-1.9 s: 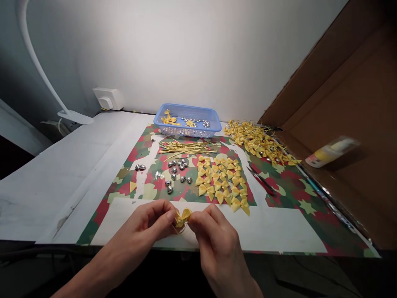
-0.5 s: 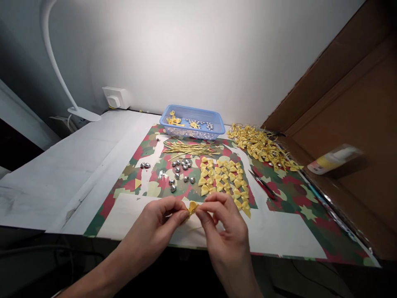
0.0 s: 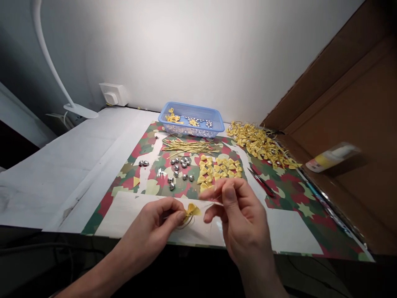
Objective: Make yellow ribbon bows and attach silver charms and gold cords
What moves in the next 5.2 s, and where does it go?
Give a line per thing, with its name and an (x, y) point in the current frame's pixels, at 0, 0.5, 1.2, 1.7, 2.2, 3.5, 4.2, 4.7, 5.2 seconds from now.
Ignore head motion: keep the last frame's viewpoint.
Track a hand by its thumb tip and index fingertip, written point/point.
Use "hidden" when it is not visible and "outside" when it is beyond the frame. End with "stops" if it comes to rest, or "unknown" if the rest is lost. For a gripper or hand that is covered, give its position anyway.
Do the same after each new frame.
yellow ribbon bow with gold cord: (192, 212) (188, 209) (187, 204) (186, 211) (190, 208) (196, 212) (195, 211) (197, 213) (202, 213)
red-handled thread snips: (263, 182) (263, 182) (263, 182) (263, 182) (263, 182) (212, 226) (209, 221) (206, 217) (282, 198)
needle with yellow thread: (222, 191) (255, 188) (260, 200) (284, 221) (356, 236) (265, 198) stops
left hand: (187, 211)/(182, 225) (185, 203)/(178, 221) (188, 203)/(170, 215) (189, 214)/(177, 217) (187, 212)/(190, 219) (201, 218)/(197, 209) (199, 216)/(197, 208) (201, 218)/(198, 211) unknown
right hand: (225, 183)/(218, 195) (260, 173)/(257, 185) (262, 183)/(261, 194) (285, 199)/(280, 208) (344, 210)/(353, 222) (222, 236)/(210, 219) (218, 231)/(212, 213) (218, 225)/(209, 216) (292, 209)/(286, 199)

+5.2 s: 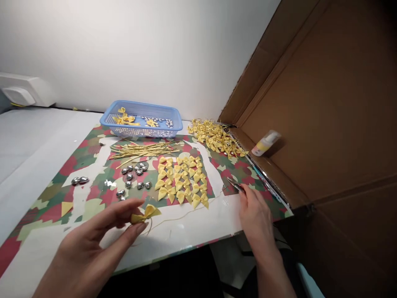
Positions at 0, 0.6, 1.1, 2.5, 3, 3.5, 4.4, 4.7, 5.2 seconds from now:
needle with yellow thread: (222, 189) (222, 189) (222, 189) (222, 189) (226, 180) (228, 203) (235, 272) (240, 269) (226, 240)
right hand: (242, 193)/(239, 185) (168, 216)/(165, 236) (167, 218)/(164, 238) (221, 149)/(223, 146) (228, 177)/(229, 174) (228, 198)/(223, 207) (235, 222)/(226, 240) (236, 225)/(229, 245) (225, 210)/(220, 232)

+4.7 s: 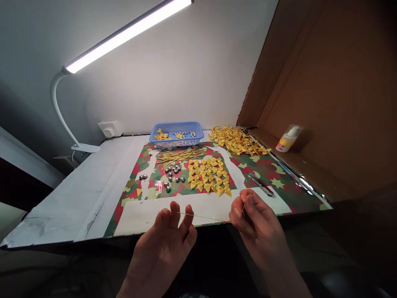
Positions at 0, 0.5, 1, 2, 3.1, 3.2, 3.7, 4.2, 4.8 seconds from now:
needle with yellow thread: (243, 208) (237, 199) (229, 183) (234, 181) (237, 176) (238, 177) (228, 177) (245, 173) (258, 164)
left hand: (167, 210)/(160, 211) (157, 197)/(156, 200) (162, 184)/(161, 194) (172, 197)/(168, 203) (173, 200)/(165, 207) (173, 199)/(164, 206) (171, 203)/(157, 201) (167, 215)/(158, 212) (159, 207)/(150, 208)
right hand: (245, 192)/(243, 207) (237, 185)/(237, 202) (230, 175)/(232, 192) (233, 160)/(232, 184) (237, 164)/(235, 180) (238, 164)/(237, 182) (231, 169)/(231, 186) (249, 166)/(247, 180) (263, 162)/(265, 169)

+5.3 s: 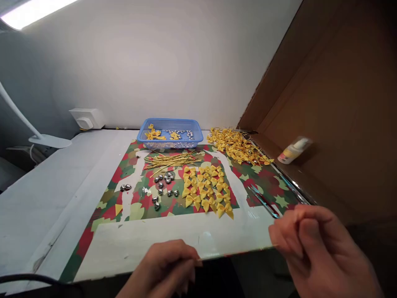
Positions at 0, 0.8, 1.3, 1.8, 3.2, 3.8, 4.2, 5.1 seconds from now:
needle with yellow thread: (298, 229) (297, 222) (241, 234) (200, 219) (199, 223) hidden hidden hidden
yellow ribbon bow: (225, 209) (225, 209) (225, 209) (195, 242) (191, 231) (191, 234) (191, 236) (191, 238)
right hand: (306, 214)/(300, 221) (289, 201)/(288, 196) (233, 207)/(227, 210) (206, 238)/(200, 248) (202, 220)/(197, 224) (201, 233)/(193, 240) (202, 237)/(188, 239) (200, 236)/(188, 241)

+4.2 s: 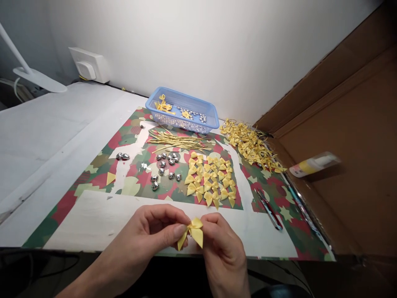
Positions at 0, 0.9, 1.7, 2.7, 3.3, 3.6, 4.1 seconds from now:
right hand: (201, 231)/(186, 231) (200, 230)/(185, 233) (202, 230)/(184, 234) (200, 230)/(188, 244) (198, 230)/(191, 249) (194, 230)/(189, 248) (197, 223)/(197, 216)

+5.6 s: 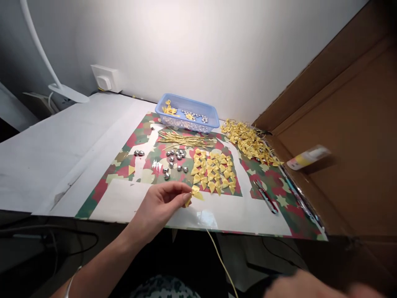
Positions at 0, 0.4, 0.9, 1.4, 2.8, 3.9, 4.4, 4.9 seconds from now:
needle with yellow thread: (225, 267) (200, 214) (189, 215) (185, 215) (190, 200) (246, 201) (226, 213) (207, 224)
yellow ribbon bow: (194, 195) (196, 203) (190, 197) (184, 196) (188, 193) (185, 195) (188, 195) (194, 198)
silver bell charm: (167, 176) (167, 176) (167, 176) (166, 169) (188, 203) (183, 196) (184, 198) (191, 204)
left hand: (193, 192)/(194, 192) (195, 202)/(196, 193) (169, 179)/(170, 174) (165, 176)/(168, 177) (190, 203)/(191, 201) (178, 196)/(185, 195) (178, 199)/(188, 198) (189, 204)/(195, 202)
right hand: (256, 251)/(239, 259) (201, 192)/(200, 207) (197, 190)/(194, 204) (199, 190)/(192, 193) (199, 206)/(189, 200) (253, 199)/(249, 197) unknown

